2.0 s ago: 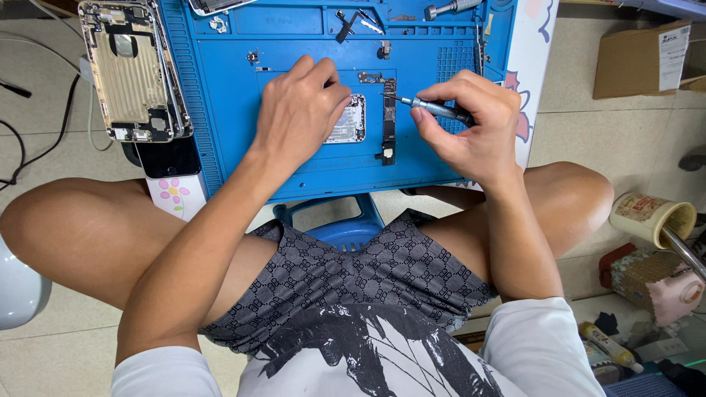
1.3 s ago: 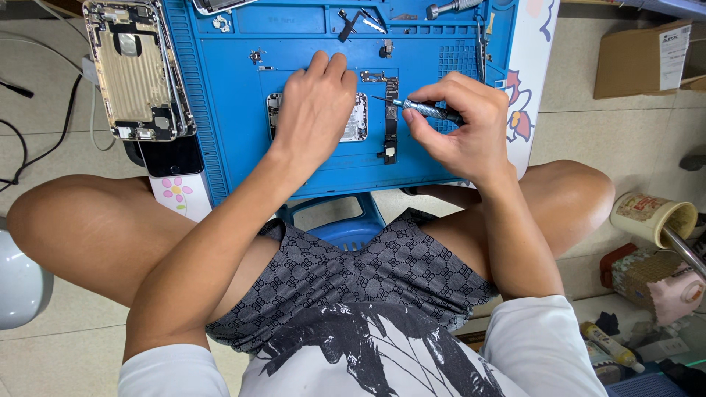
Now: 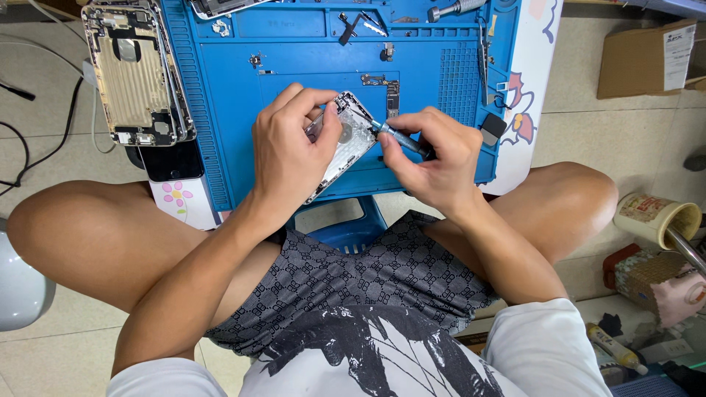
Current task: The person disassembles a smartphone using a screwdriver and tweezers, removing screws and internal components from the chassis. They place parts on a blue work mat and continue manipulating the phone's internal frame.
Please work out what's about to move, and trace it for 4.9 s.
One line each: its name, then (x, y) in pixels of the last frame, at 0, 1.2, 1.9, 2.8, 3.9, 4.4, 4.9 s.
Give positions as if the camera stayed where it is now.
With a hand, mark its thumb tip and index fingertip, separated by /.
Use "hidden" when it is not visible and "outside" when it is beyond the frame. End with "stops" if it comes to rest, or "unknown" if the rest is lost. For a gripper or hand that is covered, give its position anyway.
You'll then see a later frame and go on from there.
silver phone chassis: (336, 149) (340, 154) (345, 152) (352, 162) stops
light blue precision screwdriver: (397, 136) (382, 142) (379, 140) (382, 132) (386, 136) stops
left hand: (329, 105)/(338, 102) (333, 117)/(338, 111) (334, 119)/(340, 111) (326, 123)/(331, 121) stops
right hand: (383, 129)/(385, 124) (375, 137)/(377, 138) (375, 136)/(370, 129) (382, 134)/(381, 125) (388, 138)/(394, 132) (396, 133)/(396, 128) (390, 142)/(401, 138)

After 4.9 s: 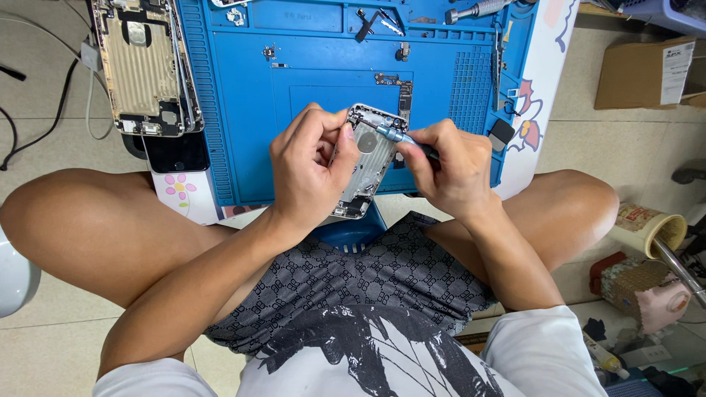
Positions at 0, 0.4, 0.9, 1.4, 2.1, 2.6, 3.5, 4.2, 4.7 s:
light blue precision screwdriver: (402, 138) (408, 138) (407, 135) (404, 135) (408, 136) (410, 138) (410, 132) (412, 138) (422, 141)
left hand: (342, 125)/(348, 121) (347, 124)/(351, 121) (350, 128)/(354, 124) (348, 129)/(352, 127) (346, 123)/(349, 123) (357, 130)/(359, 126) (348, 124)/(352, 121) (349, 127)/(353, 123) (342, 121)/(346, 115)
right hand: (403, 143)/(413, 140) (399, 143)/(422, 136) (412, 133)/(416, 138) (412, 128)/(412, 149) (408, 141)/(415, 142) (425, 123)/(412, 157) (420, 128)/(420, 137) (410, 144)/(428, 137) (412, 138)/(423, 133)

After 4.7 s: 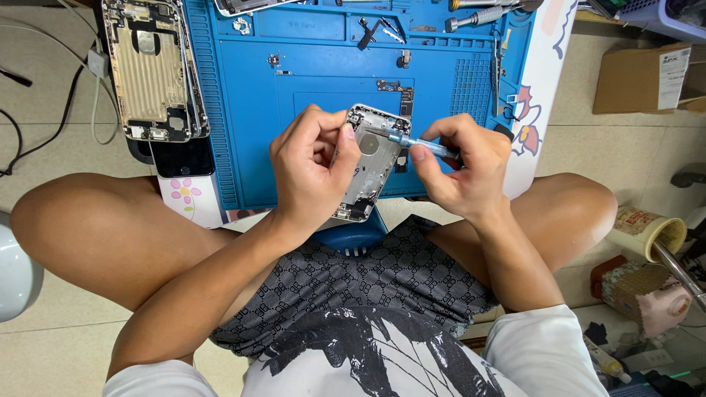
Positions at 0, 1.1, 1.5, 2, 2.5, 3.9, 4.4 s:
silver phone chassis: (367, 163) (352, 146) (359, 164) (360, 176) (357, 179) (371, 184) (371, 185)
light blue precision screwdriver: (422, 146) (415, 165) (381, 186) (375, 205) (380, 193) (392, 156) (388, 158)
left hand: (345, 126)/(348, 121) (331, 103)/(337, 91) (360, 125)/(365, 112) (368, 142)/(378, 131) (372, 160)/(375, 127) (367, 161)/(375, 138) (374, 160)/(375, 143)
right hand: (413, 143)/(424, 138) (380, 163)/(379, 162) (367, 187)/(361, 186) (365, 202)/(366, 203) (376, 185)/(375, 184) (393, 152)/(391, 141) (386, 159)/(385, 139)

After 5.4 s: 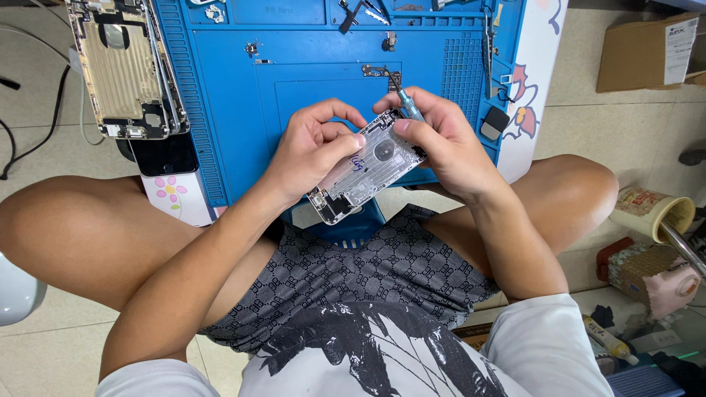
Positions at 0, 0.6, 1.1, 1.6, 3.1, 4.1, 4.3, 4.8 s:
light blue precision screwdriver: (410, 107) (413, 108) (403, 119) (396, 126) (399, 130) (397, 135) (395, 139) (391, 146)
left hand: (360, 143)/(366, 124) (362, 145)/(367, 131) (363, 145)/(364, 141) (363, 147)/(363, 147) (361, 144)/(364, 149) (358, 140)/(358, 144) (360, 138)/(360, 145) (352, 142)/(350, 154)
right hand: (394, 124)/(375, 110) (397, 130)/(379, 118) (389, 133)/(374, 122) (386, 135)/(370, 122) (391, 140)/(373, 121) (383, 148)/(366, 128) (380, 149)/(363, 129) (379, 154)/(364, 134)

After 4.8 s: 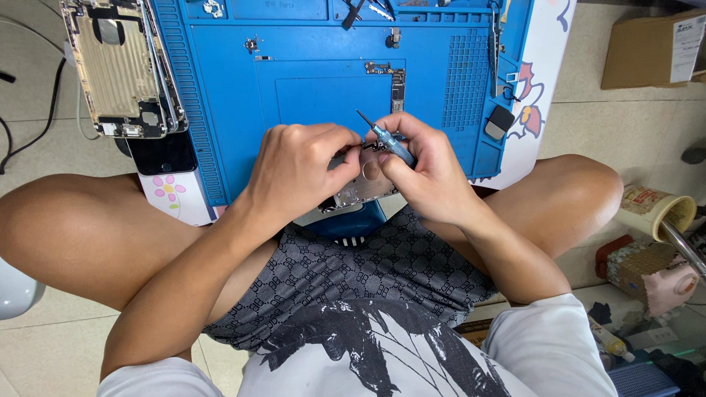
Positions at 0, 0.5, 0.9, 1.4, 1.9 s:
light blue precision screwdriver: (393, 144) (401, 130) (393, 134) (388, 138) (386, 137)

